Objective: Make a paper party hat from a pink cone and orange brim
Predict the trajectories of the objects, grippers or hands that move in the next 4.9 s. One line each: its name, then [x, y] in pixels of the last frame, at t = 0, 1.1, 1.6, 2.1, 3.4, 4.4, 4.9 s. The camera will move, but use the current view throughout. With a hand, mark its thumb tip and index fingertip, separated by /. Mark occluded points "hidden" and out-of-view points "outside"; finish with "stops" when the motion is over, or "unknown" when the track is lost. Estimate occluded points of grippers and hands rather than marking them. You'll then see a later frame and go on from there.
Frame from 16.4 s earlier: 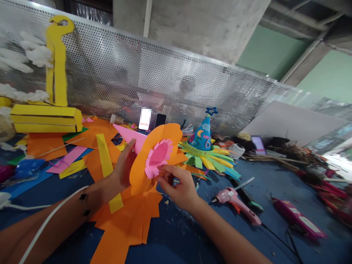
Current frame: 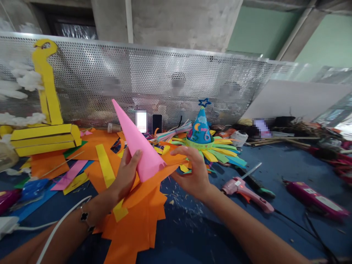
pink paper cone: [139, 148] hidden hidden [143, 154] [138, 149] [141, 145] [141, 146]
orange paper hat brim: [156, 176] [151, 162] [157, 161] [164, 171] [158, 167] [152, 185] [151, 180]
right hand: [167, 165]/[178, 148] [173, 163]/[175, 148] [173, 160]/[171, 158] [176, 160]/[172, 160] [189, 151]/[190, 141] [175, 176]/[164, 167] [172, 167]/[166, 161]

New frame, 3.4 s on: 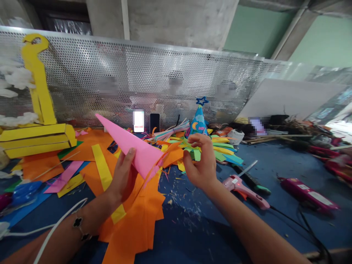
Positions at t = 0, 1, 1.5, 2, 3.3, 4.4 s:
orange paper hat brim: [156, 167] [149, 185] [149, 180] [150, 166] [147, 183] [149, 183]
left hand: [135, 145]/[142, 148] [143, 149]/[138, 143] [141, 145]/[138, 144] [133, 142]/[134, 142] [146, 149]/[138, 144] [147, 152]/[140, 144]
right hand: [187, 150]/[188, 140] [173, 175]/[161, 167] [170, 167]/[164, 161] [169, 165]/[179, 152] [168, 176]/[152, 174] [167, 176]/[153, 179]

